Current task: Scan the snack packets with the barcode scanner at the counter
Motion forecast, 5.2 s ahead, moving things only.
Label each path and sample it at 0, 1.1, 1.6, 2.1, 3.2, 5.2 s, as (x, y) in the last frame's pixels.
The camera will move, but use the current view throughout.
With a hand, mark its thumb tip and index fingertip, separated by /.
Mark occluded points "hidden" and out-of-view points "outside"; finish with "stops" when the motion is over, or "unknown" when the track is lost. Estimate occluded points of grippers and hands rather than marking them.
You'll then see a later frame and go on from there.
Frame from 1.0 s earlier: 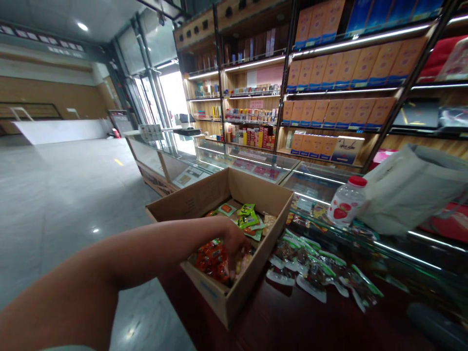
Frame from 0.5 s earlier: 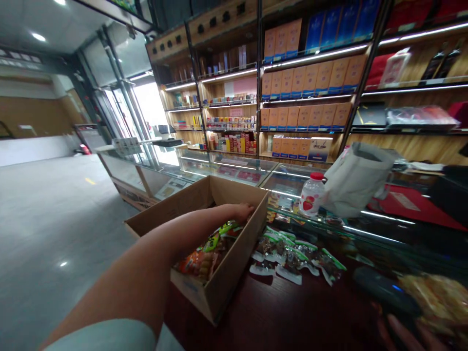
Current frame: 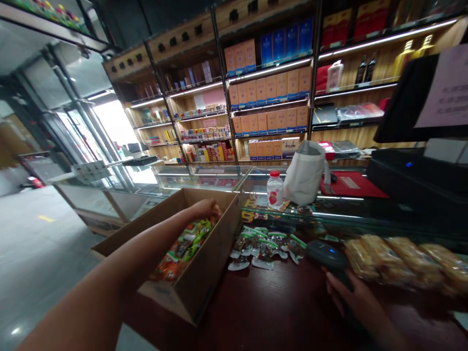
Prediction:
black handheld barcode scanner: (329, 258) (352, 275) (352, 277) (359, 274) (352, 263) hidden
clear-wrapped golden pastry packet: hidden (294, 242) (296, 241) (302, 238) (411, 224) hidden
right hand: (327, 271)/(327, 280) (358, 300)/(355, 302) (359, 302)/(356, 305) (370, 299)/(360, 294) (359, 298)/(354, 283) unknown

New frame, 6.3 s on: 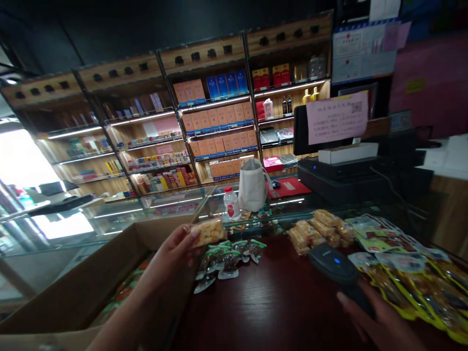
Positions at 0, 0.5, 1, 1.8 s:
black handheld barcode scanner: (336, 267) (332, 259) (339, 265) (331, 290)
clear-wrapped golden pastry packet: (209, 232) (295, 281) (309, 295) (276, 255)
left hand: (204, 231)/(200, 234) (287, 298)/(288, 292) (306, 314)/(295, 290) (270, 262)/(263, 250)
right hand: (339, 294)/(335, 287) (328, 284)/(329, 287) (324, 292)/(331, 288) (340, 316)/(333, 290)

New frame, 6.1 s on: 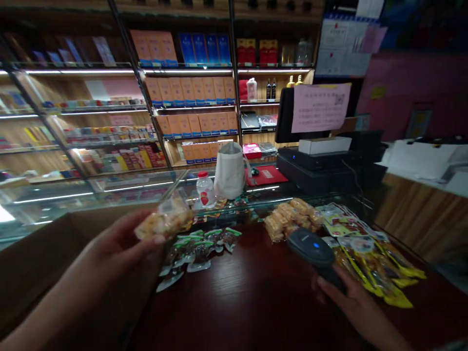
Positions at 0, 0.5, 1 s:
black handheld barcode scanner: (313, 251) (304, 263) (286, 280)
right hand: (317, 275)/(314, 278) (308, 287)/(307, 287) (294, 307)/(288, 284)

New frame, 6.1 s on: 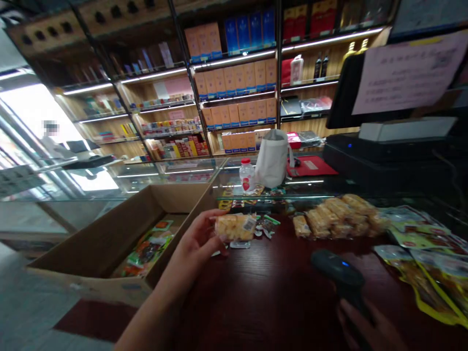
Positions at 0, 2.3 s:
black handheld barcode scanner: (340, 272) (448, 336)
clear-wrapped golden pastry packet: (235, 227) (309, 215)
left hand: (231, 233)/(227, 214) (308, 211)/(302, 211)
right hand: (340, 296)/(336, 315) outside

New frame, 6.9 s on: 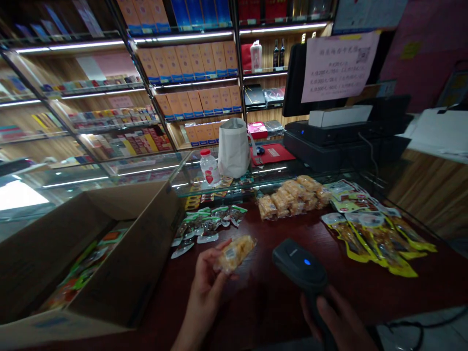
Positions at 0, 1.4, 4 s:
black handheld barcode scanner: (302, 268) (311, 270) hidden
clear-wrapped golden pastry packet: (236, 253) (249, 252) hidden
left hand: (230, 265)/(222, 256) (239, 256)/(230, 244) unknown

